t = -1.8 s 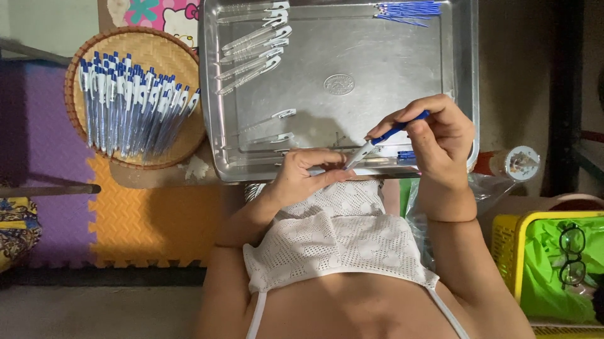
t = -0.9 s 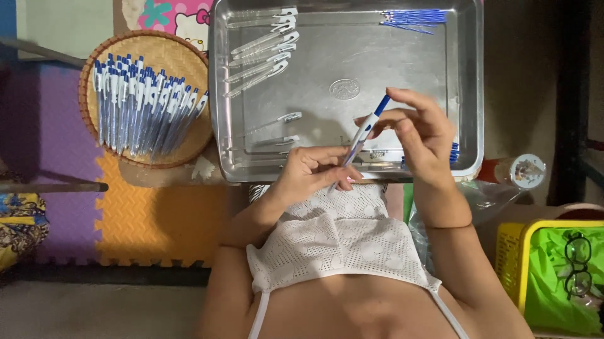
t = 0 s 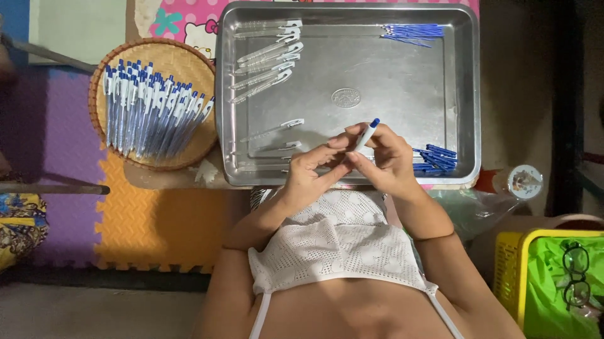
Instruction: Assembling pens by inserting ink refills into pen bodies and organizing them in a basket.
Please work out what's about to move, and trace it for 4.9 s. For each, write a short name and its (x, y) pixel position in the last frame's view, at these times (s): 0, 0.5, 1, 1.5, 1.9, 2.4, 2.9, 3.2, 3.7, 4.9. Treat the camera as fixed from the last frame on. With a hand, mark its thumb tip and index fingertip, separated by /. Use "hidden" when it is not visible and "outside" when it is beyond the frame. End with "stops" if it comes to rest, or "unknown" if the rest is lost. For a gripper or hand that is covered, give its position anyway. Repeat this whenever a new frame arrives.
clear pen with white clip: (359, 146) (350, 163) (354, 158) (350, 162) (356, 153) (186, 113) (183, 110) hidden hidden hidden
blue pen plunger: (375, 123) (380, 130) (384, 136) (384, 135) (385, 134) hidden hidden hidden hidden hidden
left hand: (351, 165)/(351, 145) (345, 167)/(347, 160) (345, 171)/(344, 167) (339, 170)/(341, 161) (340, 168)/(341, 157) (192, 117)/(185, 105) (186, 122)/(178, 113) (285, 130)/(286, 121) (344, 150)/(346, 141) (345, 144)/(351, 134)
right hand: (344, 155)/(347, 129) (388, 144)/(365, 168) (348, 156)/(355, 148) (378, 144)/(349, 166) (346, 154)/(351, 143) (415, 124)/(422, 94) (455, 114)/(469, 90) (480, 109)/(492, 91) (470, 110)/(467, 100) (434, 29)/(437, 22)

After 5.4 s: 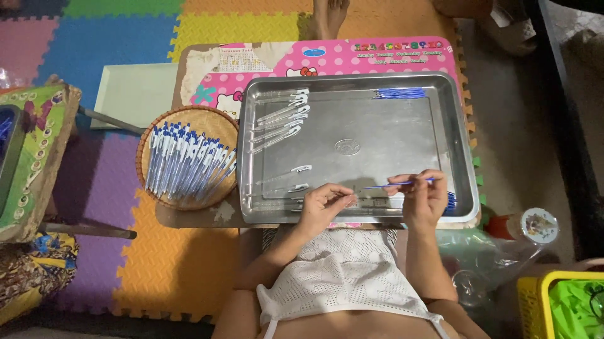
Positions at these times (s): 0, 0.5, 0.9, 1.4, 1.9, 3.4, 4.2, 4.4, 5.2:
thin blue ink refill: (398, 184) (384, 194) (369, 197) (363, 195) (370, 189) (363, 187) hidden hidden hidden
clear pen with white clip: hidden hidden hidden hidden hidden (341, 208) (333, 196) stops
left hand: (352, 196)/(352, 190) (349, 200)/(351, 192) (349, 202)/(351, 195) (346, 200)/(349, 195) (312, 166)/(315, 149) (323, 223)/(334, 208) (325, 211)/(332, 194) stops
right hand: (425, 179)/(425, 178) (409, 191)/(408, 189) (385, 195)/(385, 193) (376, 192)/(363, 190) (383, 186)/(373, 183) (363, 192)/(366, 158) (398, 194)/(396, 180) (418, 210)/(417, 195) (419, 211)/(410, 195)

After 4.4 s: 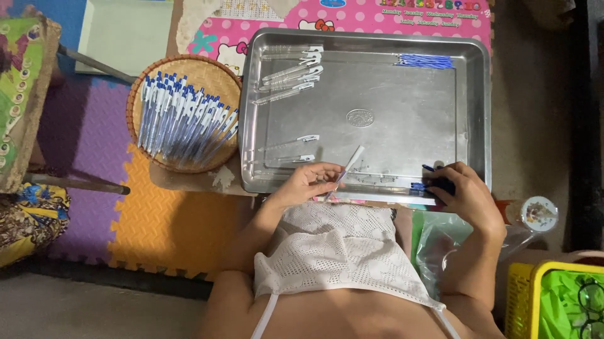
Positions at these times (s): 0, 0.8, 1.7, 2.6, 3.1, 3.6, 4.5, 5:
clear pen with white clip: (344, 171) (347, 174) (340, 168) (359, 184) (354, 184) (358, 200) (369, 191) (366, 189)
blue pen plunger: hidden (429, 182) (360, 183) (374, 176) (377, 181) (405, 166) (397, 158) (390, 153)
left hand: (334, 190)/(343, 169) (335, 192)/(344, 173) (337, 182)/(342, 165) (350, 200)/(356, 183) (344, 201)/(354, 186) (342, 216)/(352, 201) (348, 215)/(359, 202) (351, 210)/(362, 195)
right hand: (433, 192)/(433, 176) (435, 193)/(427, 177) (363, 185)/(361, 180) (366, 182)/(366, 176) (388, 175)/(381, 175) (426, 158)/(414, 157) (393, 161)/(384, 162) (397, 167)/(386, 147)

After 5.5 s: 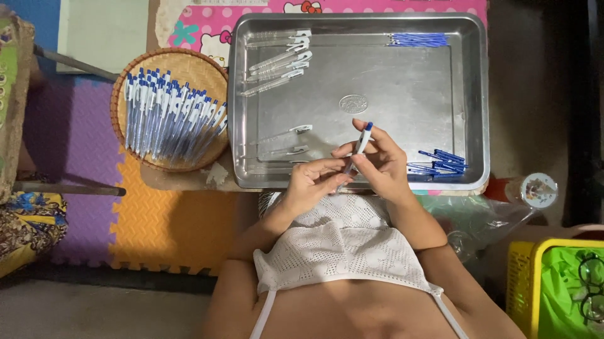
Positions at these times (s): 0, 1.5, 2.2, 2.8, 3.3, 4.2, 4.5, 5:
round woven basket of pens: (173, 109) (173, 109) (173, 109) (173, 109) (173, 109) (168, 95) (166, 93) (167, 101)
clear pen with white clip: (356, 155) (366, 161) (365, 156) (178, 95) (189, 67) (211, 119) stops
blue pen plunger: (369, 126) (393, 143) (391, 135) (179, 57) (193, 69) (218, 90) stops
left hand: (344, 181)/(345, 165) (344, 176)/(350, 166) (342, 175)/(350, 163) (198, 112)/(189, 96) (203, 63)/(202, 63) (136, 145)/(117, 133) (115, 128)/(105, 111) (108, 95)/(106, 80)
right hand: (352, 157)/(356, 121) (401, 137)/(371, 160) (360, 154)/(367, 130) (366, 151)/(366, 120) (360, 154)/(354, 128) (338, 189)/(334, 175) (348, 182)/(344, 175) (350, 186)/(344, 171)

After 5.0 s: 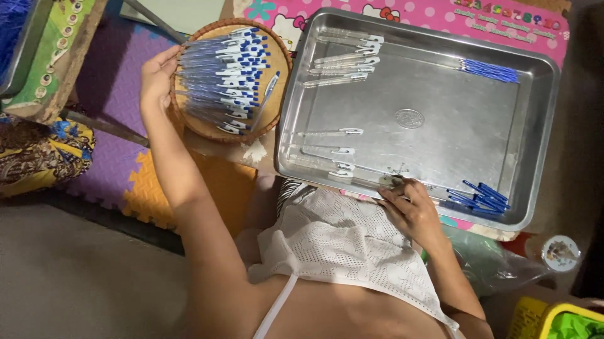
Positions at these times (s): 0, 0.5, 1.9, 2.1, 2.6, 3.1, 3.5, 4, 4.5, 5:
thin blue ink refill: hidden hidden hidden (492, 91) (425, 186) (416, 193) (408, 189) (444, 181) (432, 181) (428, 176)
clear pen with white clip: (332, 132) (332, 132) (332, 132) (332, 132) (332, 132) (332, 132) (332, 132) (336, 136) (362, 157) (366, 174)
left hand: (176, 62)/(178, 48) (140, 62)/(145, 67) (390, 165)/(397, 165) (383, 152)/(390, 146) (375, 177)/(378, 168) (377, 180)/(380, 171) (382, 186)/(387, 180) (336, 136)/(335, 131) (353, 160)/(353, 152) (351, 181)/(362, 163)
right hand: (381, 206)/(380, 190) (398, 208)/(397, 204) (507, 90)/(508, 89) (508, 100)/(515, 96) (465, 205)/(477, 207) (449, 207)/(462, 209) (436, 196)/(426, 193) (465, 183)/(456, 175) (462, 191)/(456, 185) (448, 173)/(454, 164)

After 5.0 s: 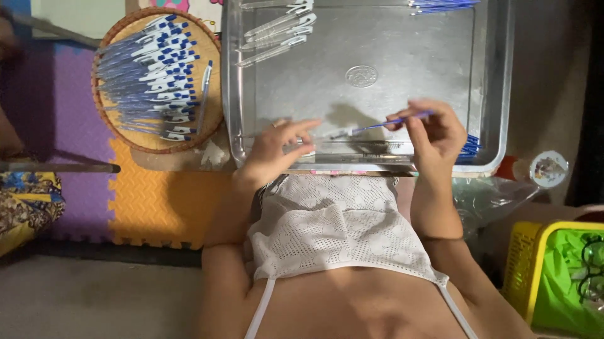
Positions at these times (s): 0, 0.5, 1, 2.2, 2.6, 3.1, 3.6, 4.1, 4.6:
clear pen with white clip: (326, 137) (328, 137) (318, 142) (345, 140) (354, 151) (356, 151) (358, 150) (367, 143) (367, 147)
blue pen plunger: hidden hidden hidden (373, 143) (416, 122) (408, 125) (394, 124) (393, 109) (390, 111)
left hand: (313, 149)/(318, 126) (327, 155)/(323, 133) (323, 155)/(318, 136) (350, 154)/(349, 132) (354, 163)/(351, 147) (357, 164)/(355, 148) (358, 161)/(355, 145) (359, 167)/(364, 148) (363, 166)/(365, 148)
right hand: (408, 114)/(414, 103) (338, 126)/(336, 110) (450, 121)/(448, 123) (374, 145)/(376, 138) (436, 118)/(425, 111) (424, 121)/(413, 119) (388, 130)/(379, 128) (405, 121)/(398, 95) (383, 138)/(388, 102)

